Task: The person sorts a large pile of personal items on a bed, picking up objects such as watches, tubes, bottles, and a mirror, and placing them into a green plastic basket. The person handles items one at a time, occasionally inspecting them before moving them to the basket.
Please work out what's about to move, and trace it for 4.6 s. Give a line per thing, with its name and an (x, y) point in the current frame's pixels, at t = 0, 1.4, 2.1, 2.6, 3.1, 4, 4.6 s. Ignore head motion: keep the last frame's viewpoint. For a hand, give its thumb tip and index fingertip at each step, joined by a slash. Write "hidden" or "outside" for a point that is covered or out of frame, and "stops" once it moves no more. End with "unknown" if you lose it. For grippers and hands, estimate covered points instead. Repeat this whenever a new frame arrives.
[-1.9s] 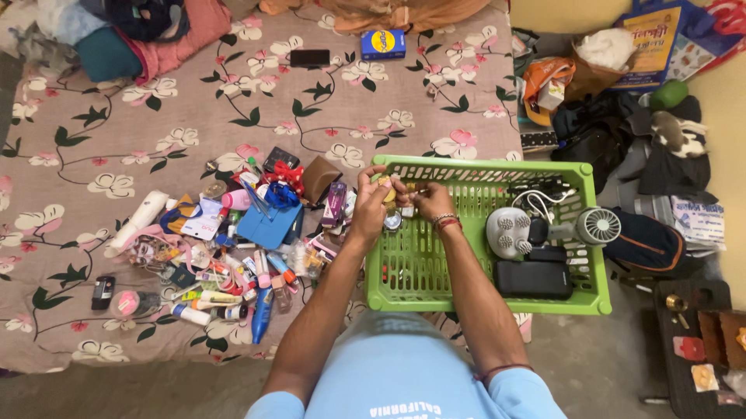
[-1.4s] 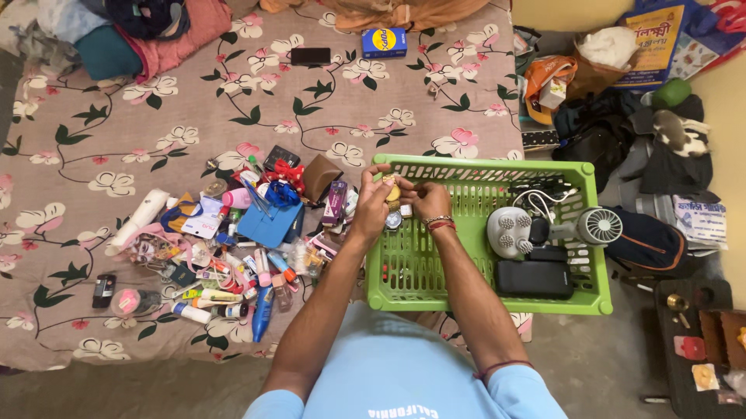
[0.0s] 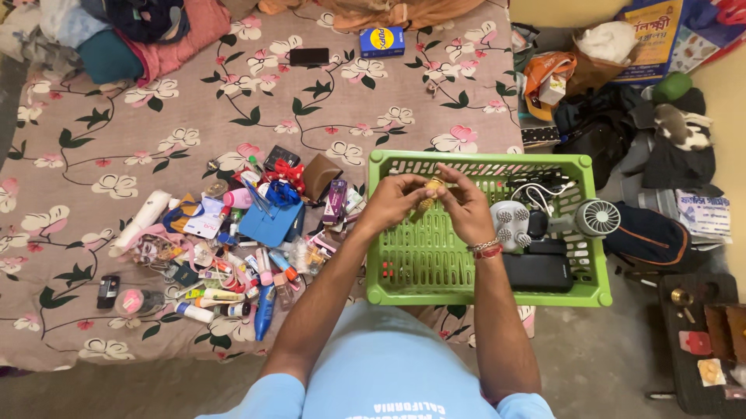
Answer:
gold watch with round dial: (432, 190) (423, 209) stops
left hand: (431, 191)/(432, 186) (420, 181)/(422, 182) (420, 177)/(424, 177) (396, 209)/(400, 202) (387, 217)/(392, 207) (376, 268)/(373, 239) (386, 286)/(376, 255)
right hand: (438, 191)/(439, 169) (421, 209)/(424, 207) (425, 207)/(424, 204) (418, 215)/(427, 201) (415, 219)/(424, 204) (439, 277)/(444, 266) (445, 277)/(449, 271)

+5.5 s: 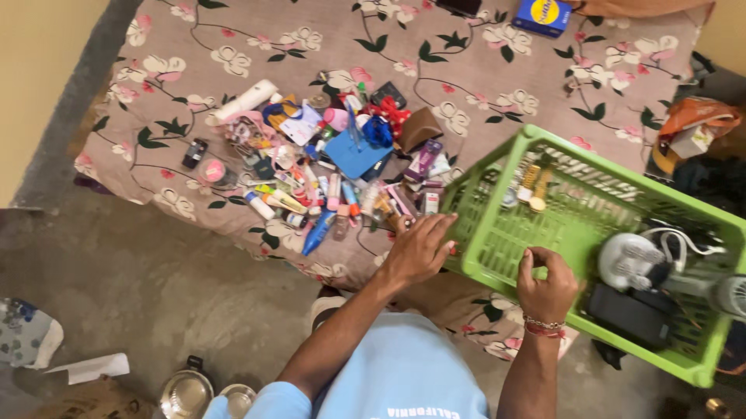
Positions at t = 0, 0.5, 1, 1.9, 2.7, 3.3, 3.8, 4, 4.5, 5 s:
small dark green nek box: (263, 170) (263, 170) (263, 170) (263, 170) (263, 170) (263, 170) (293, 158) (294, 166) (282, 165) (276, 164)
left hand: (448, 244)/(450, 216) (254, 198)/(254, 201) (248, 236)/(246, 239) (287, 207)/(286, 211) (273, 184)/(270, 181) (290, 181)/(286, 174) (299, 175)/(291, 156) (299, 178)/(291, 164) (291, 171)/(278, 168) (308, 182)/(302, 168)
right hand: (529, 250)/(532, 251) (412, 220)/(414, 216) (415, 237)/(414, 233) (399, 248)/(405, 249) (324, 215)/(319, 206) (343, 175)/(344, 163) (339, 165)/(337, 161) (337, 172)/(335, 168) (341, 186)/(341, 184) (336, 195)/(338, 183)

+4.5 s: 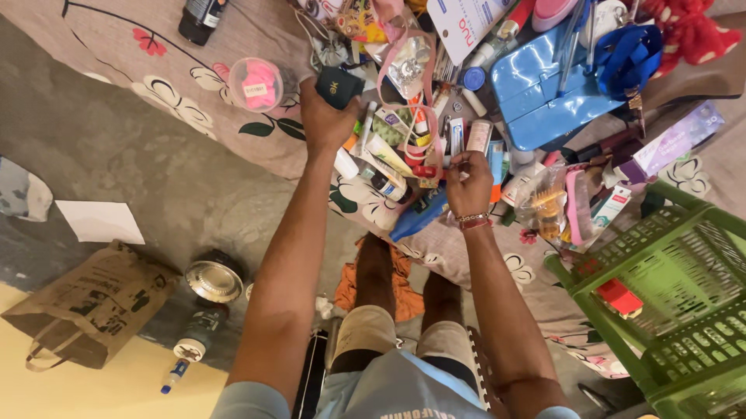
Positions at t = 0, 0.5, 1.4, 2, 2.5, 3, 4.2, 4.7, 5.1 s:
blue plastic bottle: (420, 215) (420, 215) (420, 215) (431, 201) (452, 202) (659, 334) outside outside outside
small dark green nek box: (338, 87) (307, 71) stops
left hand: (354, 98)/(323, 80) (387, 135)/(381, 101) (376, 149)/(380, 123) (411, 242)/(393, 212) (454, 224)/(444, 194) outside unknown
right hand: (455, 166)/(457, 161) (440, 183)/(453, 157) (502, 176)/(518, 162) (482, 180)/(502, 172) (460, 218)/(468, 185) (655, 392)/outside outside outside outside

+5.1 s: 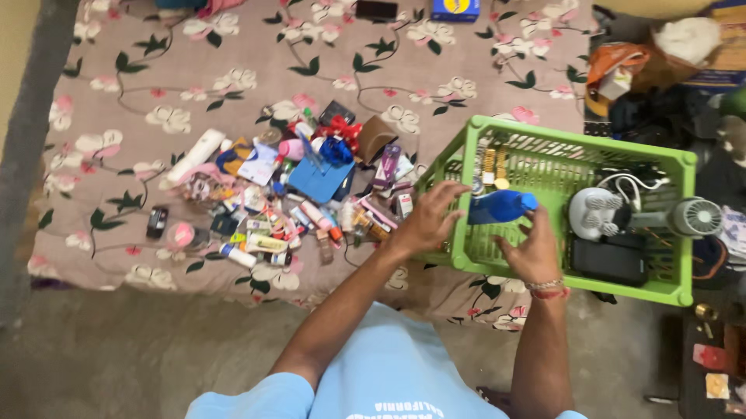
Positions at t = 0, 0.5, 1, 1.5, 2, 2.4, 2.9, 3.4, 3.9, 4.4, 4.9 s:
rose-gold watch with square dial: hidden hidden hidden hidden (359, 163) (348, 187) (306, 180) (309, 202) (384, 225) (423, 248) (458, 281)
left hand: (464, 213)/(469, 188) (287, 202)/(282, 188) (286, 199)/(282, 192) (311, 198)/(308, 191) (335, 202)/(334, 196) (339, 192)/(331, 173) (294, 191)/(288, 173) (295, 214)/(292, 173) (365, 236)/(375, 221) (419, 232)/(418, 233) (470, 269)/(500, 245)
right hand: (494, 235)/(523, 199) (450, 218)/(461, 188) (358, 175)/(359, 165) (359, 157)/(358, 147) (358, 164)/(359, 158) (355, 188)/(352, 184) (318, 173)/(317, 173) (320, 213)/(320, 197) (385, 236)/(398, 208) (420, 265)/(433, 236) (461, 278)/(463, 259)

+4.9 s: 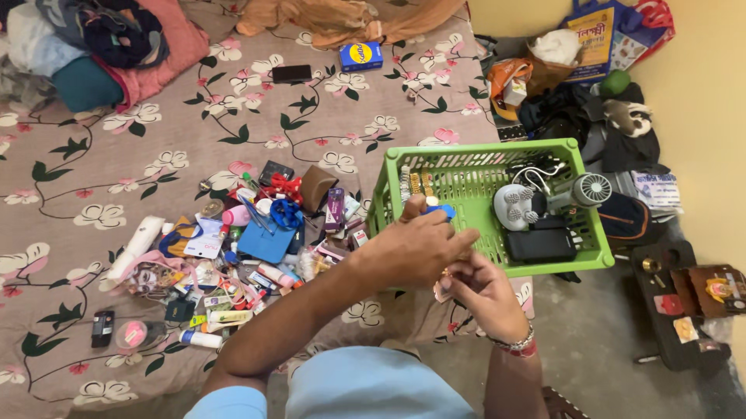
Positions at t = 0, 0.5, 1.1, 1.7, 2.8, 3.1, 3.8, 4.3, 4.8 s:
rose-gold watch with square dial: (444, 285) (480, 244) (453, 189) (444, 189) (445, 188) (448, 184) (436, 187) (436, 187) hidden
left hand: (451, 268)/(471, 236) (484, 220)/(505, 193) (405, 169)/(412, 152) (404, 175)/(410, 155) (436, 228)/(445, 191) (438, 225)/(443, 187) (310, 245)/(309, 241) (187, 324)/(185, 324) (215, 298)/(215, 299)
right hand: (446, 281)/(442, 263) (480, 249)/(477, 247) (455, 180)/(457, 178) (447, 177)/(450, 172) (450, 200)/(455, 184) (451, 198)/(456, 183) (425, 233)/(439, 225) (274, 296)/(278, 294) (247, 271)/(244, 266)

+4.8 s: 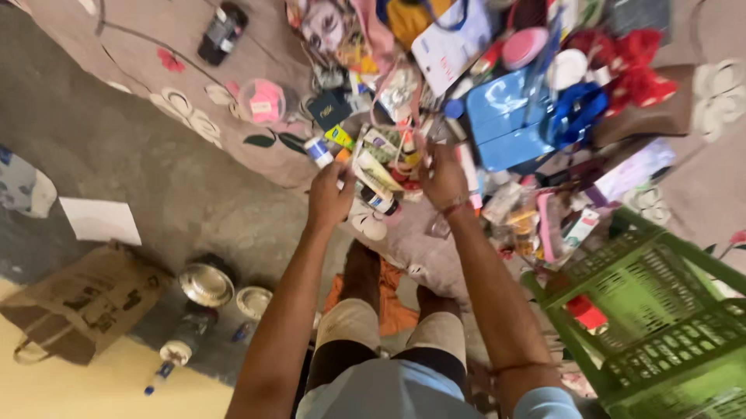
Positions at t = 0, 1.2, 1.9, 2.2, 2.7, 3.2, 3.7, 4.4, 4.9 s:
small dark bottle with white label: (378, 200) (378, 200) (369, 187) (372, 197) (383, 201) (387, 205) (393, 217) (427, 244) (521, 289)
pink strap: (402, 116) (426, 103) (435, 118) stops
left hand: (352, 170)/(349, 168) (344, 142)/(342, 139) (351, 150)/(341, 136) (343, 142)/(342, 136) (331, 157)/(328, 154) (338, 183)/(333, 182) (384, 219)/(386, 192) (470, 257)/(483, 236) (569, 307)/(607, 310)
right hand: (424, 161)/(428, 148) (402, 128)/(405, 115) (377, 160)/(378, 148) (377, 179)/(374, 173) (375, 200)/(391, 184) (387, 205)/(402, 186) (394, 222)/(403, 202) (489, 276)/(501, 258) (585, 328)/(609, 324)

